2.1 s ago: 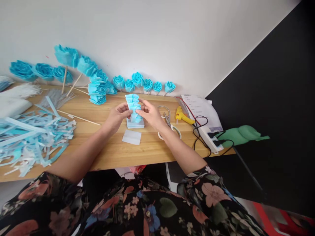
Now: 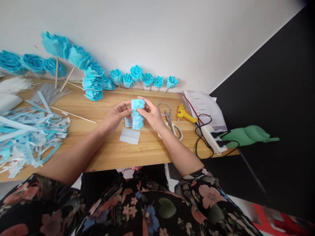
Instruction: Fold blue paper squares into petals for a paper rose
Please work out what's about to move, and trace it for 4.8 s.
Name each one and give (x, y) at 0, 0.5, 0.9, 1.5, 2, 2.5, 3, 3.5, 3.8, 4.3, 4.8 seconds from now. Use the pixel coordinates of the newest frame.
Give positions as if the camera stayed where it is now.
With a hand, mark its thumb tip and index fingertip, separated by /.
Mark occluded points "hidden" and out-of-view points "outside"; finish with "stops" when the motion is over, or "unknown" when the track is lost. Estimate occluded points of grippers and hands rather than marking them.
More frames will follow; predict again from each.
strip of folded blue petals: (138, 114) (135, 115) (137, 118) (133, 117) (134, 120) (134, 119) (133, 118) (133, 118) (129, 112) (129, 108) (122, 105)
pale folded paper square: (130, 136) (130, 136) (130, 136) (130, 136) (130, 136) (130, 136) (130, 136) (130, 136) (130, 136) (134, 129) (139, 136)
left hand: (134, 111)/(134, 104) (132, 110)/(131, 104) (133, 108)/(136, 108) (132, 108)/(131, 113) (134, 109)/(132, 113) (133, 108)/(132, 113) (133, 109)/(131, 113) (134, 110)/(132, 113) (126, 103)/(125, 106) (123, 101)/(127, 101) (116, 100)/(114, 98)
right hand: (136, 109)/(137, 97) (138, 107)/(137, 97) (137, 109)/(137, 97) (139, 107)/(137, 97) (137, 110)/(135, 100) (137, 108)/(136, 100) (139, 106)/(137, 98) (137, 109)/(136, 98) (153, 96)/(151, 90) (137, 130)/(134, 115) (145, 136)/(141, 124)

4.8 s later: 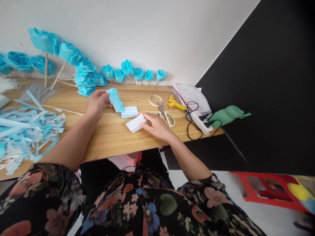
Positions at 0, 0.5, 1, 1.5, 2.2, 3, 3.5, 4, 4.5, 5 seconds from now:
strip of folded blue petals: (116, 100) (114, 101) (107, 96) stops
pale folded paper square: (136, 123) (152, 120) (170, 123) stops
white-handled scissors: (164, 115) (164, 115) (162, 112) (163, 112) (165, 100) (154, 117) (150, 119) (146, 114) (145, 114) (162, 93)
thin roll of white tape: (156, 100) (156, 100) (156, 100) (157, 100) (142, 80) (132, 89) (130, 92) (136, 97) (136, 99) (142, 90)
short piece of white tape: hidden hidden hidden hidden hidden hidden hidden hidden (125, 95) (153, 78)
left hand: (110, 94)/(108, 92) (105, 94)/(105, 92) (105, 90)/(102, 81) (155, 104)/(156, 105) (141, 87)/(140, 88) (129, 94)/(130, 96) (123, 90)/(127, 101) (129, 105)/(134, 107) (131, 106)/(135, 110) (144, 94)/(140, 97)
right hand: (142, 123)/(137, 113) (165, 115)/(160, 111) (157, 116)/(163, 108) (161, 116)/(165, 111) (165, 104)/(158, 96) (157, 121)/(145, 118) (153, 122)/(141, 120) (154, 114)/(136, 119) (149, 112)/(137, 118) (167, 89)/(153, 95)

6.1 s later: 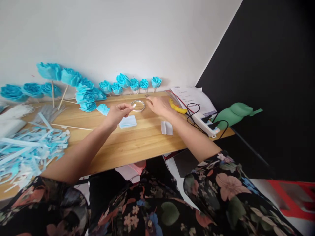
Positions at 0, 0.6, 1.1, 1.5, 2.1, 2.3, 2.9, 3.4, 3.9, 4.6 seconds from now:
strip of folded blue petals: (103, 109) (103, 109) (103, 109) (103, 109) (105, 114) (104, 115) (101, 118) (112, 117) stops
white-handled scissors: (149, 100) (155, 103) stops
short piece of white tape: (134, 106) (112, 102) (99, 97) (99, 100) (100, 100) (98, 100) (107, 89) (115, 106) (115, 107) (116, 109)
left hand: (135, 107)/(132, 112) (103, 104)/(106, 107) (74, 107)/(77, 104) (75, 108)/(78, 105) (77, 110)/(79, 106) (78, 109)/(80, 106) (106, 107)/(107, 109) (115, 110)/(116, 112) (115, 111)/(116, 113) (113, 109)/(114, 114)
right hand: (146, 103)/(145, 103) (115, 101)/(117, 103) (105, 103)/(102, 97) (105, 107)/(102, 100) (106, 108)/(99, 102) (107, 108)/(100, 101) (113, 103)/(112, 92) (119, 106)/(121, 107) (118, 107)/(120, 109) (118, 108)/(120, 111)

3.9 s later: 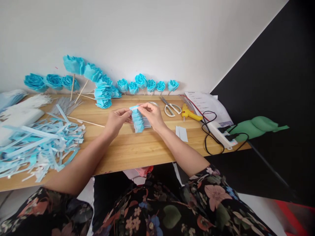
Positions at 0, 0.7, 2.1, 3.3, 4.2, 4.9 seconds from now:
strip of folded blue petals: (137, 119) (138, 121) (139, 123) (136, 125) stops
short piece of white tape: (134, 108) (135, 109) (136, 111) stops
right hand: (138, 108)/(139, 109) (137, 109)/(138, 111) (139, 108)/(140, 100) (137, 113)/(134, 108) (138, 116)/(132, 108) (138, 114)/(138, 116)

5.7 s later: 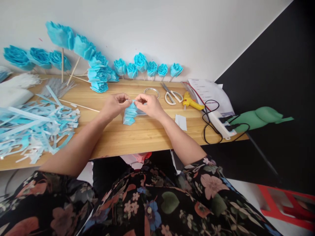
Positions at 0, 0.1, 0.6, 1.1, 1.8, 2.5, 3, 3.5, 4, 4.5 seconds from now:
strip of folded blue petals: (130, 113) (131, 113) (133, 117) (133, 116) (135, 117) (136, 116) (134, 115) (133, 111) (120, 93) (126, 91)
short piece of white tape: (132, 101) (133, 100) (134, 102) (135, 101) (135, 103) (135, 102) (134, 102) (134, 98) (114, 78) (125, 86)
left hand: (133, 102)/(130, 103) (132, 101)/(130, 103) (133, 103)/(131, 104) (133, 102)/(131, 104) (133, 103)/(131, 105) (134, 103)/(131, 105) (132, 102)/(130, 105) (132, 99)/(129, 102) (113, 82)/(111, 87) (120, 89)/(123, 83)
right hand: (135, 103)/(136, 105) (136, 103)/(136, 104) (135, 104)/(137, 106) (137, 103)/(136, 106) (135, 104)/(138, 107) (137, 103)/(138, 106) (138, 104)/(137, 105) (139, 100)/(139, 104) (152, 83)/(147, 83) (187, 68)/(177, 64)

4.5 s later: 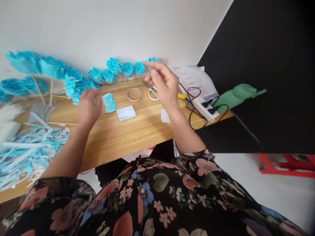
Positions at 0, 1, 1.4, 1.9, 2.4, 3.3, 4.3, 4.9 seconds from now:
pale folded paper square: (165, 116) (137, 120) (134, 123) stops
white-handled scissors: (153, 90) (153, 90) (153, 90) (153, 90) (153, 90) (151, 92) (136, 112) (135, 112)
thin roll of white tape: (135, 94) (135, 94) (135, 94) (135, 96) (122, 99) (108, 95) (114, 97) (124, 100)
left hand: (102, 99)/(103, 93) (123, 108)/(125, 106) (119, 106)/(121, 105) (118, 107)/(122, 105) (121, 109)/(124, 107) (106, 100)/(110, 99) (108, 101)/(116, 106) (121, 108)/(124, 114)
right hand: (152, 71)/(144, 68) (139, 120)/(134, 119) (138, 104)/(133, 100) (137, 101)/(136, 102) (130, 99)/(126, 99) (151, 94)/(152, 88) (136, 111)/(131, 119) (138, 112)/(129, 119)

